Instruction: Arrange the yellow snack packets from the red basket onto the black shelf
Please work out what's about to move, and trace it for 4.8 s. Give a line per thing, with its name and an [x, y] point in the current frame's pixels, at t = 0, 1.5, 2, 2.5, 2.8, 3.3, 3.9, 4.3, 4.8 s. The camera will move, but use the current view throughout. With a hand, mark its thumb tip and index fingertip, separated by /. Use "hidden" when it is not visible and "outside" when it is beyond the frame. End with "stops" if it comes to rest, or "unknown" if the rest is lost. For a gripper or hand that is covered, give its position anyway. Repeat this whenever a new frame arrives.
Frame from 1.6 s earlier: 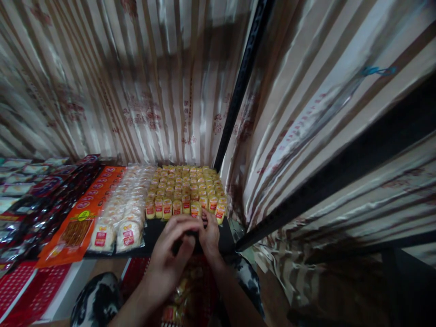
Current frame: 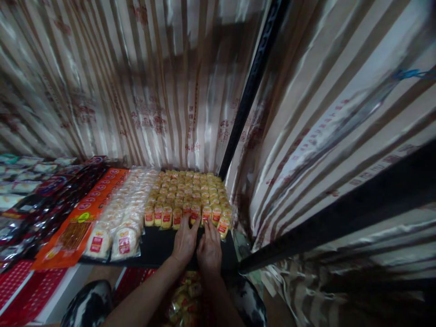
yellow snack packet with red label: hidden hidden hidden hidden [157, 301] [173, 257] [151, 226] [150, 221] [147, 222]
right hand: [205, 237]/[203, 222] [159, 312]/[154, 314] unknown

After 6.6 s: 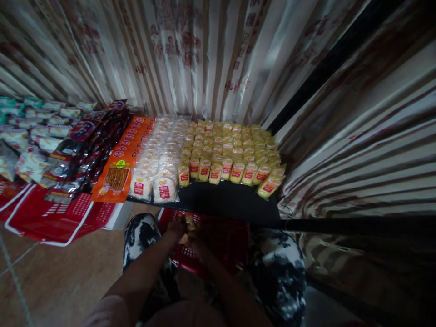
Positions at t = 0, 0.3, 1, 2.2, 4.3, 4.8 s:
yellow snack packet with red label: [189, 224] [191, 231] [194, 201] [195, 176] stops

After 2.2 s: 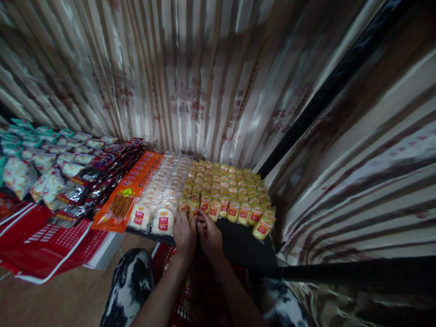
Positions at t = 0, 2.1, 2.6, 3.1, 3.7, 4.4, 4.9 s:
yellow snack packet with red label: hidden hidden [188, 272] [193, 277] [211, 251] [213, 231] [214, 228]

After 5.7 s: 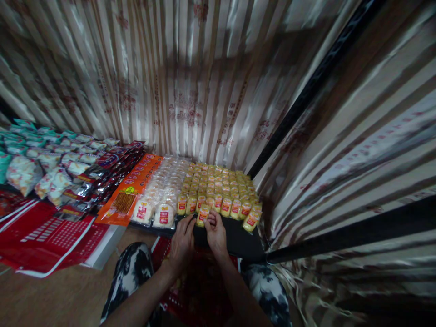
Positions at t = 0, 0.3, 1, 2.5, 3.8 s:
yellow snack packet with red label: [203, 215] [201, 211] [200, 210] [200, 204] [200, 204]
left hand: [188, 232]/[196, 221] [189, 221]/[193, 208] [191, 220]/[193, 208] stops
right hand: [206, 219]/[209, 211] [205, 215]/[207, 210] [200, 217]/[201, 213] [220, 218]/[221, 212] [217, 215]/[219, 205]

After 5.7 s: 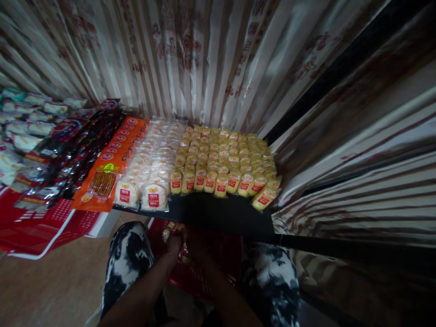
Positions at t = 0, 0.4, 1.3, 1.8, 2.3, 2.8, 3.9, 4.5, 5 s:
yellow snack packet with red label: hidden [186, 241] [201, 241] [213, 242] [231, 218] [238, 203] [253, 193] [257, 193] [258, 193]

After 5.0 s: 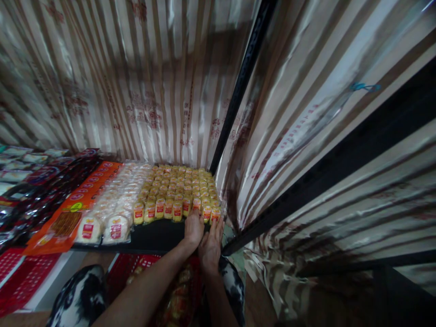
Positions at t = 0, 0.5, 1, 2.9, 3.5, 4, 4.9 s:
yellow snack packet with red label: hidden hidden hidden hidden [152, 282] [166, 264] [196, 214]
left hand: [201, 218]/[202, 216] [200, 217]/[202, 218] [198, 222]/[200, 220] [149, 297]/[152, 298] [148, 275]/[153, 262] [163, 264]/[165, 252] [191, 215]/[195, 203]
right hand: [209, 235]/[217, 218] [206, 234]/[216, 219] [206, 236]/[212, 219] [159, 293]/[153, 296] [157, 285]/[153, 279] [170, 272]/[167, 260] [196, 236]/[196, 220]

